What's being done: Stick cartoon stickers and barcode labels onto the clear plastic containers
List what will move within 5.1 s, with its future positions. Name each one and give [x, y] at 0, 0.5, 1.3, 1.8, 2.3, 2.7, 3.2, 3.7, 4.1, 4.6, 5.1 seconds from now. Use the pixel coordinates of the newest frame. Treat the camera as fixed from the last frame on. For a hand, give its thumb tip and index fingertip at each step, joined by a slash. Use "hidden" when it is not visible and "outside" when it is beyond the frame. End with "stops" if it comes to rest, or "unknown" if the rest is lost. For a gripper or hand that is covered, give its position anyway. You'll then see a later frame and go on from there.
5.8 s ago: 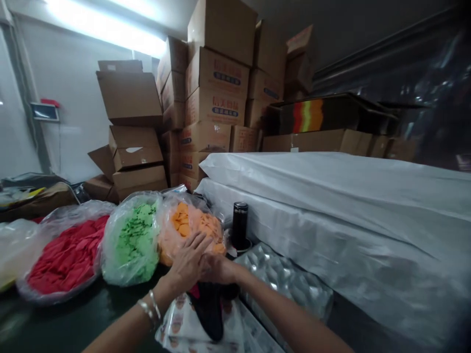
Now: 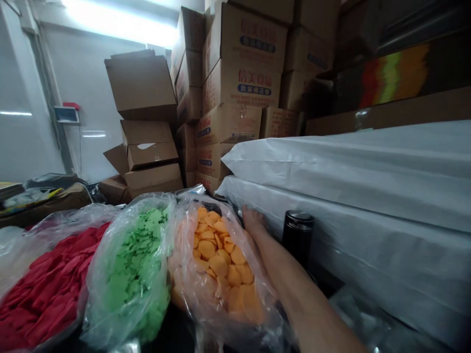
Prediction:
right hand: [238, 212]/[241, 209] [163, 253]/[177, 223] unknown

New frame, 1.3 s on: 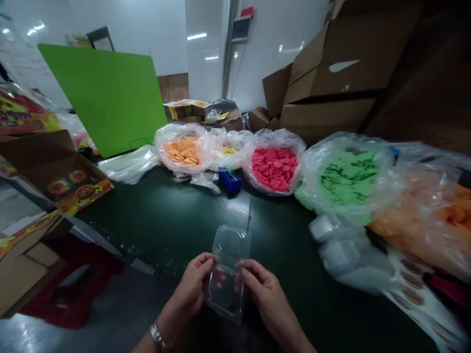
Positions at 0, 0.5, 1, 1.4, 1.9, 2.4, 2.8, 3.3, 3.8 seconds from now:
clear plastic clamshell container: [228, 273] [271, 290] [291, 270] [287, 279] [283, 275] [160, 202] [148, 207] [153, 188] [151, 178]
clear plastic clamshell container: hidden hidden hidden hidden hidden hidden [206, 223] [173, 207] [163, 191]
left hand: [217, 258]/[218, 261] [259, 298]/[253, 297] [302, 299]/[299, 294] [313, 317]/[301, 314] [275, 287]/[274, 289] [150, 204]/[148, 207] [141, 213]/[142, 204] [151, 199]/[155, 196] [148, 187]/[152, 185]
right hand: [241, 269]/[238, 270] [287, 292]/[280, 289] [300, 269]/[292, 269] [298, 304]/[282, 271] [292, 287]/[278, 265] unknown

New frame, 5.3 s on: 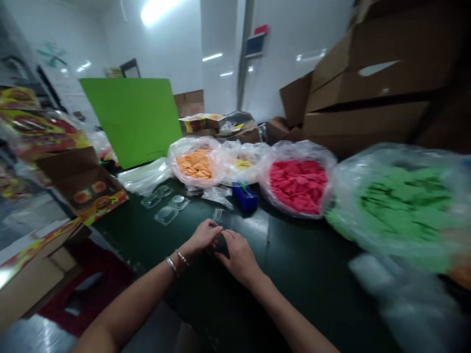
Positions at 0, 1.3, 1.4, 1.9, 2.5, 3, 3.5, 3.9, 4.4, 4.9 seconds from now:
clear plastic clamshell container: [171, 210] [184, 201] [178, 203] stops
clear plastic clamshell container: [218, 227] [208, 213] [208, 217] [197, 215] stops
clear plastic clamshell container: hidden hidden hidden outside [224, 217] [214, 220] stops
clear plastic clamshell container: hidden hidden hidden hidden hidden hidden [271, 238] [237, 230] stops
clear plastic clamshell container: hidden hidden hidden hidden hidden hidden hidden hidden [363, 266] [265, 238]
left hand: [221, 230]/[218, 227] [195, 192]/[193, 190] [217, 207]/[216, 204] [395, 315]/[387, 296] [209, 235]/[217, 223] [292, 290]/[307, 281] [252, 260]/[258, 253] [231, 246]/[234, 238] [297, 286]/[309, 282] [257, 272]/[265, 271]
right hand: [220, 254]/[219, 236] [220, 240]/[229, 228] [303, 255]/[313, 245] outside [213, 223]/[219, 222] [461, 339]/outside [267, 251]/[277, 251] [283, 241]/[295, 236] [364, 282]/[378, 266] [324, 261]/[339, 254]

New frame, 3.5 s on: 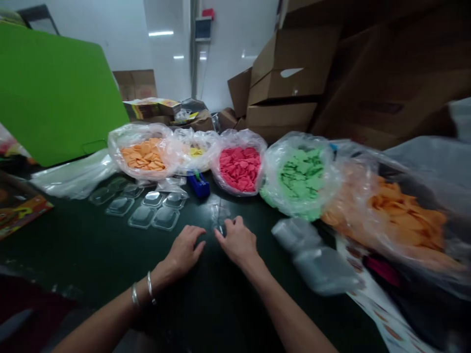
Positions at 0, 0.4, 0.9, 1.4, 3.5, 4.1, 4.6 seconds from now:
stack of clear plastic containers: [315, 257] [315, 257] [315, 257] [315, 257] [306, 288] [283, 302] [289, 331]
clear plastic clamshell container: [220, 218] [187, 216] stops
clear plastic clamshell container: hidden hidden [277, 225] [209, 218] stops
clear plastic clamshell container: hidden hidden hidden hidden [344, 284] [284, 228] hidden
left hand: [204, 242]/[209, 234] [183, 234]/[186, 226] [237, 254]/[245, 249] [207, 252]/[214, 249] [291, 259]/[290, 264] [273, 303]/[259, 261] [275, 332]/[256, 269]
right hand: [217, 230]/[225, 228] [227, 219]/[237, 213] [279, 237]/[287, 223] [256, 228]/[266, 220] [340, 295]/[321, 286] [289, 239]/[295, 230] [324, 277]/[327, 259]

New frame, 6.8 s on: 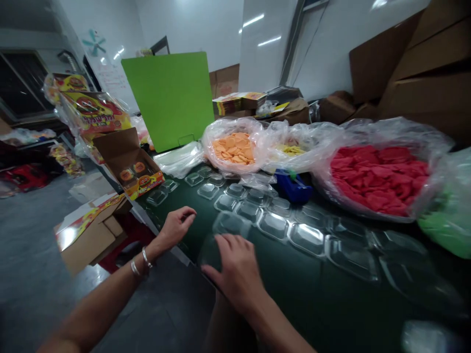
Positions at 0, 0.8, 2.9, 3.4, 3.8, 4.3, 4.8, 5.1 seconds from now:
stack of clear plastic containers: [431, 338] hidden outside outside outside outside outside [387, 345]
clear plastic clamshell container: [223, 240] [169, 199] [170, 205] stops
clear plastic clamshell container: hidden hidden hidden outside [202, 219] [227, 237] stops
left hand: [188, 212]/[191, 212] [192, 208]/[188, 200] [176, 229]/[184, 210] [310, 313]/[311, 288] [183, 240]/[186, 231] outside/[359, 345] outside outside

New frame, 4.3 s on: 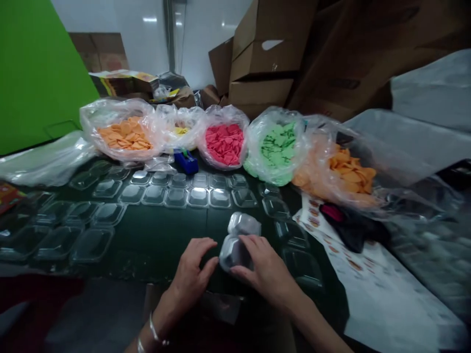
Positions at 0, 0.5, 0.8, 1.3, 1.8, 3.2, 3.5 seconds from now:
stack of clear plastic containers: [240, 243] [244, 247] [223, 238] [216, 233] stops
clear plastic clamshell container: hidden hidden hidden [171, 225] [145, 231] stops
clear plastic clamshell container: hidden [284, 256] [276, 250] [282, 249] hidden [273, 229] [273, 229]
clear plastic clamshell container: hidden hidden hidden hidden hidden [242, 235] [162, 237]
clear plastic clamshell container: hidden hidden hidden hidden hidden [247, 240] [292, 247]
left hand: [211, 258]/[216, 247] [243, 270]/[249, 243] [234, 264]/[234, 242] [152, 243]/[150, 249] [117, 264]/[109, 250] [252, 264]/[248, 268] [167, 256]/[156, 263]
right hand: [240, 267]/[239, 241] [291, 273]/[284, 246] [281, 271]/[279, 242] [319, 283]/[299, 256] unknown

